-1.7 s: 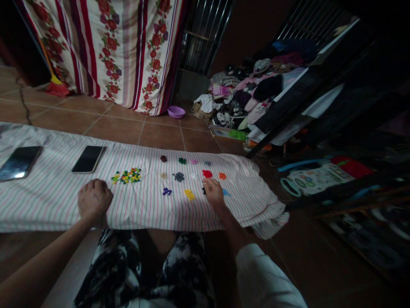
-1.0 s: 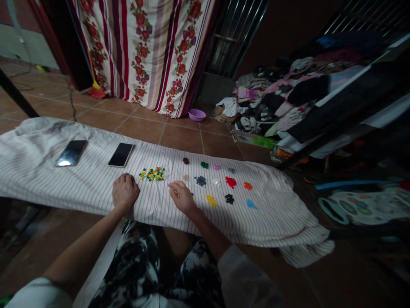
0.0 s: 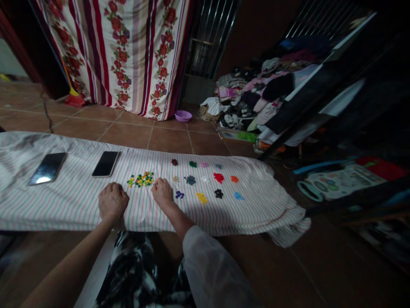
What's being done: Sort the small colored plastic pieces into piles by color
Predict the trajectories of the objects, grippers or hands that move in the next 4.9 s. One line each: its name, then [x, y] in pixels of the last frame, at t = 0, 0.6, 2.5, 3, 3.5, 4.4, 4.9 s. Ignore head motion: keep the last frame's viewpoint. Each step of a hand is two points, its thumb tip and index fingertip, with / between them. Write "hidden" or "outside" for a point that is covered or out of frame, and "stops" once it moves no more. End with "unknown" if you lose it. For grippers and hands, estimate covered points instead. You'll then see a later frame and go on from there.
right hand: [157, 185]/[155, 184] [169, 180]/[166, 177] unknown

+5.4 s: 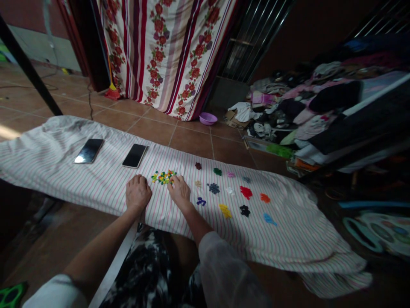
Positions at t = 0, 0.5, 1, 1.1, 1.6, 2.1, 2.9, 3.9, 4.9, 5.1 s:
small beige plastic piece: [170, 181] [175, 184] [194, 178] [198, 183] [195, 182] [194, 183] [193, 183] hidden hidden hidden
right hand: [170, 184]/[170, 182] [174, 184]/[174, 183] [194, 180]/[194, 179] [199, 182]/[200, 182] [199, 184]/[197, 182] [195, 186]/[194, 181] [194, 184]/[194, 181] [175, 181]/[170, 179] [168, 174]/[164, 175] [167, 175]/[165, 175]

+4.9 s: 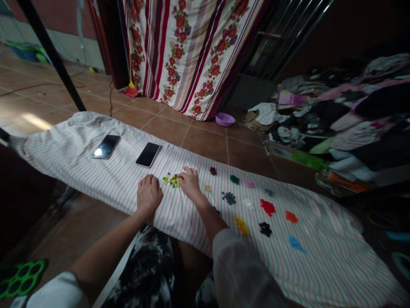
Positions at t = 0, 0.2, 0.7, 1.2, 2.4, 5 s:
small yellow plastic piece: hidden hidden [180, 178] [180, 176] [243, 227] hidden
left hand: [157, 186]/[157, 182] [157, 186]/[157, 182] [157, 186]/[158, 183] [157, 186]/[158, 182] [158, 189]/[158, 186] [168, 190]/[164, 176]
right hand: [180, 178]/[177, 178] [180, 178]/[177, 178] [179, 178]/[177, 179] [179, 177]/[177, 177] [239, 221]/[233, 214] [253, 228]/[248, 220]

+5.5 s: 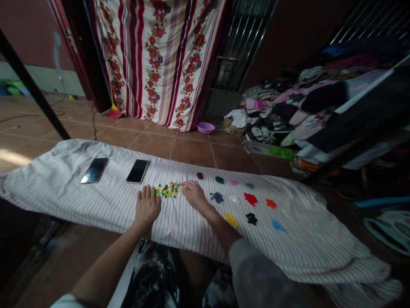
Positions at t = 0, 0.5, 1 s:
right hand: [183, 188]/[179, 186] [172, 183]/[171, 184] [174, 182]/[171, 181]

